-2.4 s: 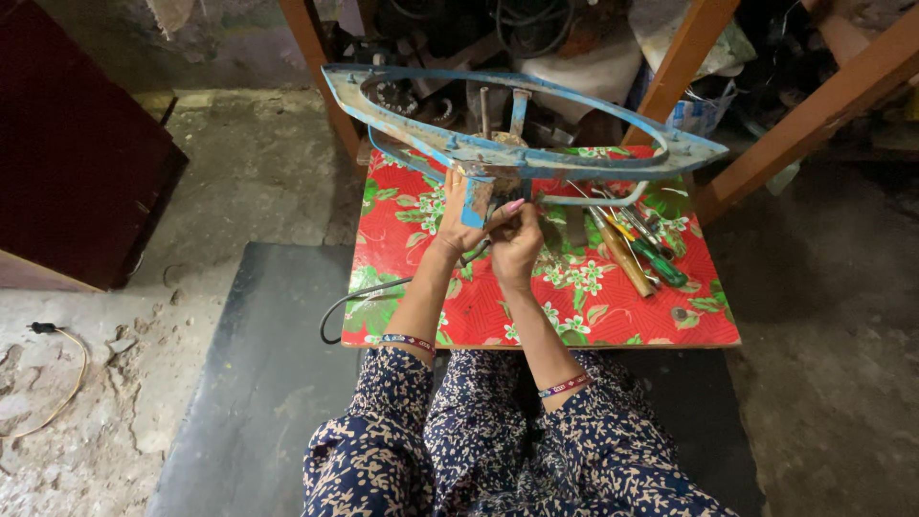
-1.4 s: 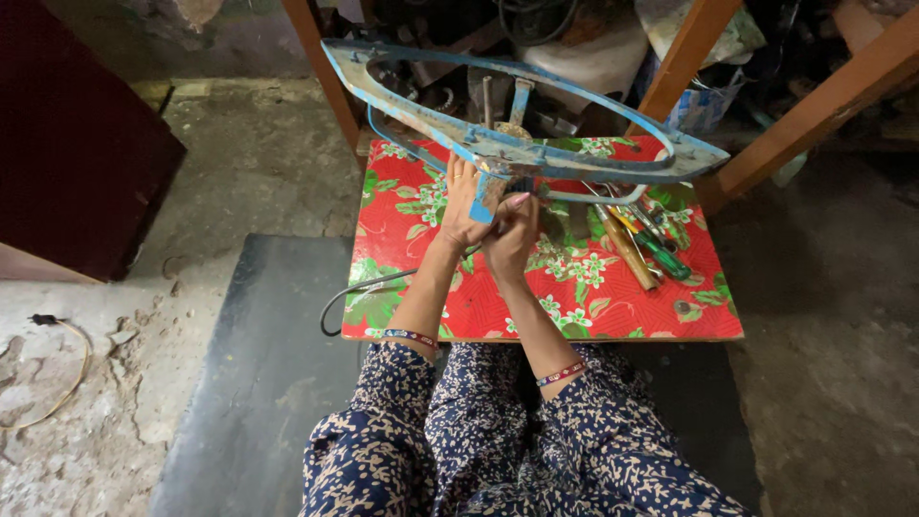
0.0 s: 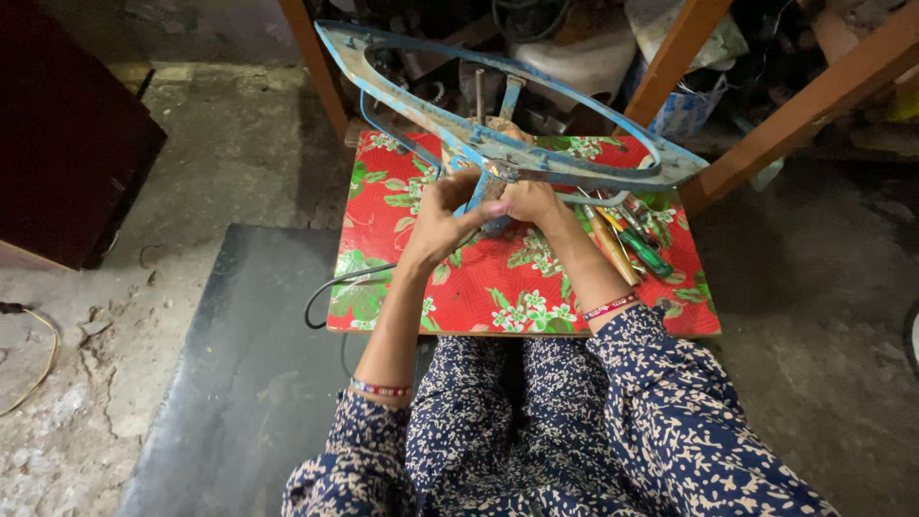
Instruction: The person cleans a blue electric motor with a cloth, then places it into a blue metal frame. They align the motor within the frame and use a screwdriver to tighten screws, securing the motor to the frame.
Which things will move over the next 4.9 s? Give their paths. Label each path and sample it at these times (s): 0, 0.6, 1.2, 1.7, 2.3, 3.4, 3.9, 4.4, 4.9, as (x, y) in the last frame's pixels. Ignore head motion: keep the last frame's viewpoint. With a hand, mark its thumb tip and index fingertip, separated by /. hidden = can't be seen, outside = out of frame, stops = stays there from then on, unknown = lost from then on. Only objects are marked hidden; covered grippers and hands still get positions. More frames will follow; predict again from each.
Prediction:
blue metal frame: (505, 115) (515, 117) (510, 121) (510, 130) (501, 143) (504, 141) (509, 138) stops
left hand: (497, 203)/(484, 176) (496, 179)/(495, 181) (482, 182)/(481, 191) (474, 196)/(473, 203) (483, 219)/(482, 220) (471, 216)/(472, 215) (474, 214)/(474, 213) (497, 216)/(495, 212) (461, 201)/(464, 204)
right hand: (475, 194)/(481, 157) (485, 210)/(494, 142) (480, 215)/(504, 175) (484, 218)/(490, 212) (473, 224)/(479, 212) (482, 221)/(485, 207) (483, 221)/(486, 207) (486, 221)/(495, 206) (483, 219)/(496, 222)

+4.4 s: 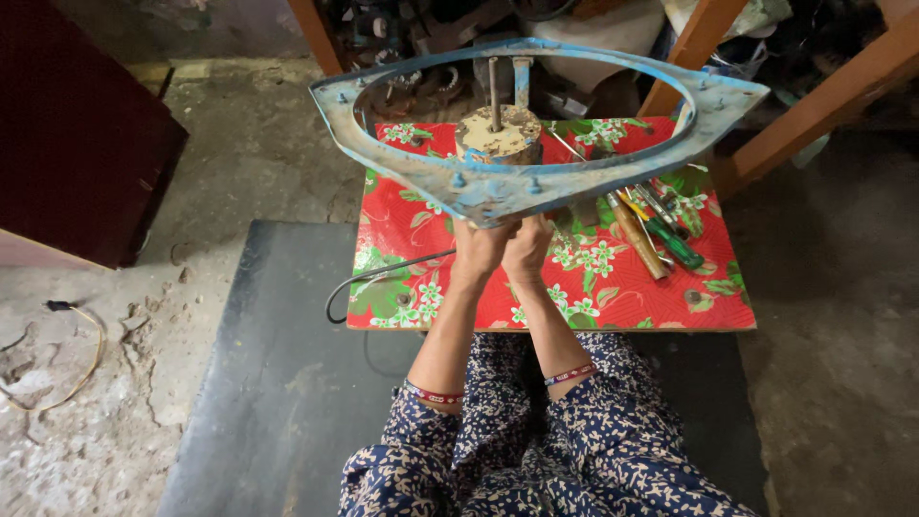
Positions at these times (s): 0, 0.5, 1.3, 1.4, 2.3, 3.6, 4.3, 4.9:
left hand: (515, 208)/(513, 204) (477, 196)/(480, 198) (475, 207)/(473, 218) (480, 210)/(476, 222) (477, 208)/(474, 224) (485, 200)/(483, 214) (484, 207)/(481, 221) (508, 213)/(508, 200)

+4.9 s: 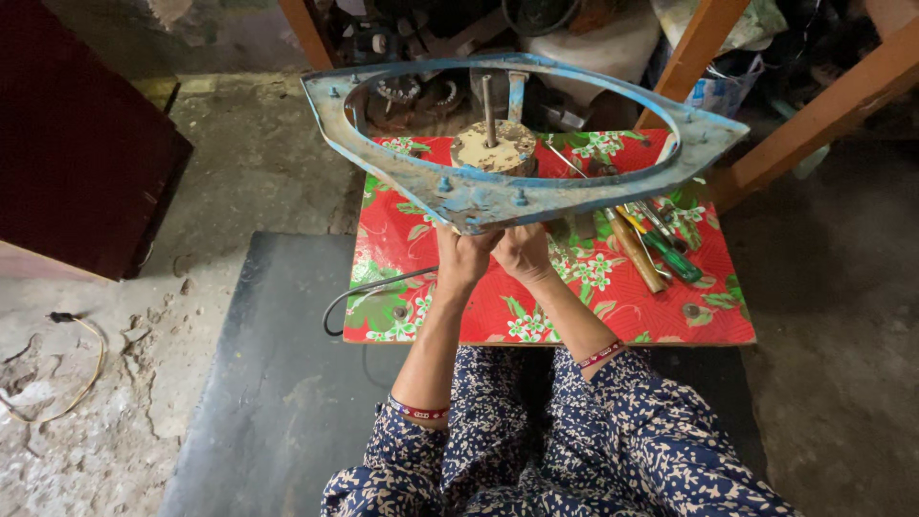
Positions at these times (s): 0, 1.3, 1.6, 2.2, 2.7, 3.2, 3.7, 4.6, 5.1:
small steel wrench: hidden hidden hidden hidden hidden hidden hidden (601, 201) (517, 222)
left hand: (496, 223)/(496, 209) (472, 206)/(468, 214) (469, 203)/(465, 210) (471, 203)/(467, 208) (474, 202)/(468, 207) (478, 201)/(469, 202) stops
right hand: (497, 222)/(494, 208) (496, 214)/(497, 214) (496, 216)/(492, 211) (497, 215)/(492, 207) (494, 213)/(499, 216) (598, 205)/(612, 184) (589, 221)/(590, 200) (598, 205)/(605, 203) (530, 236)/(534, 230)

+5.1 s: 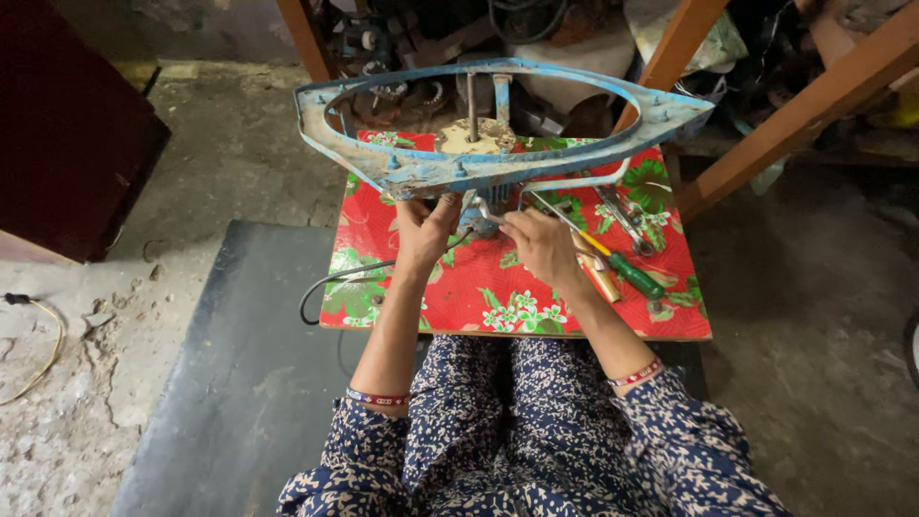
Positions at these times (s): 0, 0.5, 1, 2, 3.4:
right hand: (507, 231)/(511, 226) (487, 217)/(502, 222) (485, 221)/(497, 230) (492, 225)/(501, 234) (489, 209)/(483, 194)

